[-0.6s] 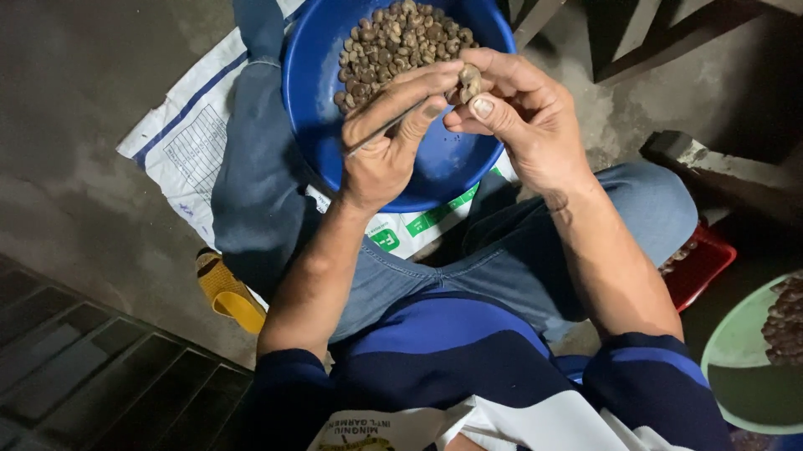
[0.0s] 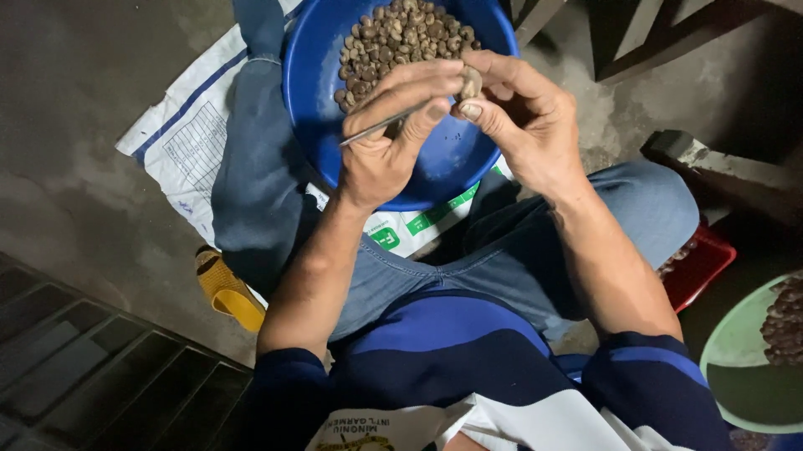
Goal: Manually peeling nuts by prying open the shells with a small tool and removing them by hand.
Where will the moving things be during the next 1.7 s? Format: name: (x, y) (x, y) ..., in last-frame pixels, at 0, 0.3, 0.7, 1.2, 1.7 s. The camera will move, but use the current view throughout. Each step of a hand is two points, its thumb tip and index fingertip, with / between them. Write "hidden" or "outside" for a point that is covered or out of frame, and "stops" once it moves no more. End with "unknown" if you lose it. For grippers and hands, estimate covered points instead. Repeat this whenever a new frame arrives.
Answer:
small metal peeling knife: (390, 120) (394, 126) (384, 117) (403, 83) (309, 98)
left hand: (450, 111)/(457, 87) (454, 117)/(463, 97) (441, 99)/(448, 82) (447, 61)/(459, 45) (382, 84)/(394, 107)
right hand: (462, 115)/(468, 60) (460, 108)/(468, 59) (472, 100)/(489, 50) (697, 207)/(710, 195) (738, 113)/(730, 113)

